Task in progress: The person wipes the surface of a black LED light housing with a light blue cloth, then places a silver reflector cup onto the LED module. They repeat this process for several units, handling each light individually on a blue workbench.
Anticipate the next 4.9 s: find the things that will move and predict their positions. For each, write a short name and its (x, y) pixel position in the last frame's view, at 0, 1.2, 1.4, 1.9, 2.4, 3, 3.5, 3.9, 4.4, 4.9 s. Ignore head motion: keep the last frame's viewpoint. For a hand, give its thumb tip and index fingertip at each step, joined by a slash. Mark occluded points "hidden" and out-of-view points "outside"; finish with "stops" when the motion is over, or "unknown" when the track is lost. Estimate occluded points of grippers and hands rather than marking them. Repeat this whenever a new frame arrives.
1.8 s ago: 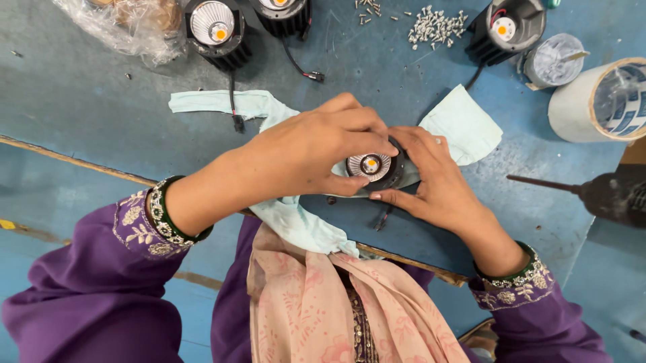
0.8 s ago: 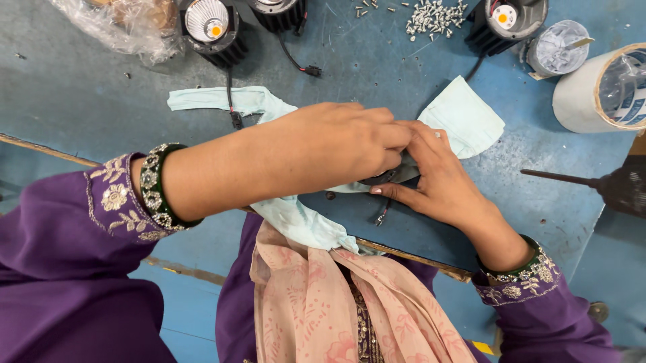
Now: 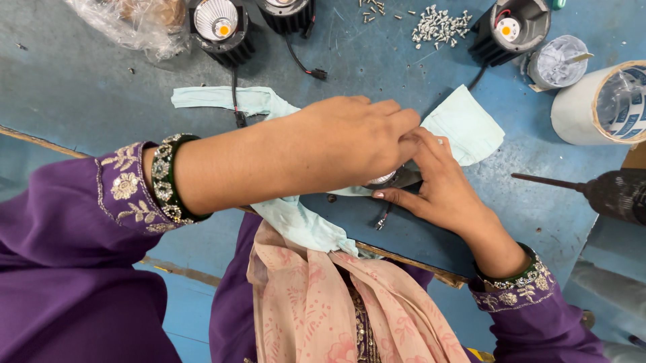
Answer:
black LED light housing: (386, 173) (388, 171) (388, 171) (393, 171) (401, 164) (378, 160) (382, 161) (390, 142) (387, 87) outside
silver reflector cup: (382, 177) (388, 171) (386, 171) hidden hidden (377, 158) (380, 158) (385, 141) (374, 75) outside
left hand: (380, 164)/(389, 148) (365, 166)/(380, 141) (363, 167)/(378, 143) (368, 163)/(375, 147) (377, 183)/(371, 169) (366, 151)/(371, 125) (370, 157)/(375, 134) (394, 166)/(397, 103) (402, 114)/(404, 50) outside
right hand: (380, 197)/(392, 142) (379, 198)/(391, 138) (378, 197)/(392, 134) (379, 197)/(393, 136) (378, 199)/(396, 142) (386, 188)/(392, 163) (394, 193)/(397, 167) (432, 142)/(428, 112) (443, 130)/(422, 117) (410, 146)/(404, 122)

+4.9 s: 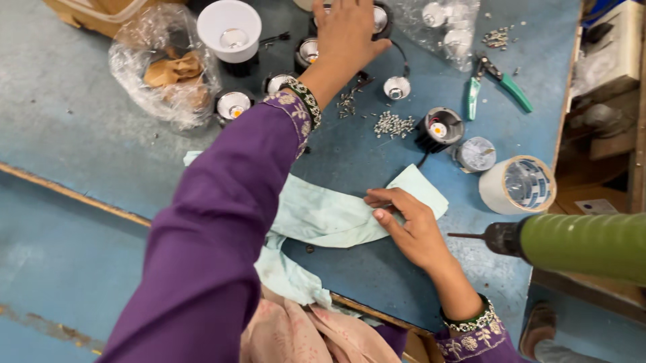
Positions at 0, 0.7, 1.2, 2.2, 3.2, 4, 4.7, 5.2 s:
black LED light housing: (373, 20) (361, 37) (361, 37) hidden hidden hidden hidden hidden
silver reflector cup: (376, 18) (363, 29) (363, 29) hidden hidden hidden hidden hidden
black LED light housing with grey interior: (439, 130) (439, 130) (447, 123) (348, 219) (354, 225) stops
silver reflector cup: (397, 88) (400, 84) (309, 193) (302, 205) (341, 214) (343, 216) stops
left hand: (385, 43)/outside (402, 98)/(411, 73) (323, 211)/(331, 176) (320, 234)/(331, 189) (340, 241)/(360, 206) (341, 239)/(360, 210) (344, 242)/(363, 210) (343, 244)/(357, 211)
right hand: (375, 212)/(370, 192) (413, 180)/(434, 163) (424, 139)/(468, 104) (344, 248)/(353, 192) (344, 258)/(373, 179) (344, 257)/(374, 179) (341, 258)/(371, 180) (340, 257)/(369, 180)

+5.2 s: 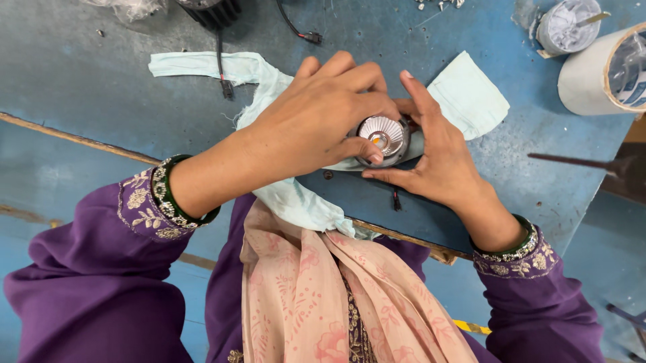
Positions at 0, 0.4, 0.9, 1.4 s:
left hand: (373, 163)/(390, 121) (375, 161)/(385, 119) (373, 158)/(385, 116) (375, 159)/(383, 107)
right hand: (366, 175)/(408, 75) (364, 174)/(405, 73) (365, 177)/(405, 74) (377, 170)/(403, 99)

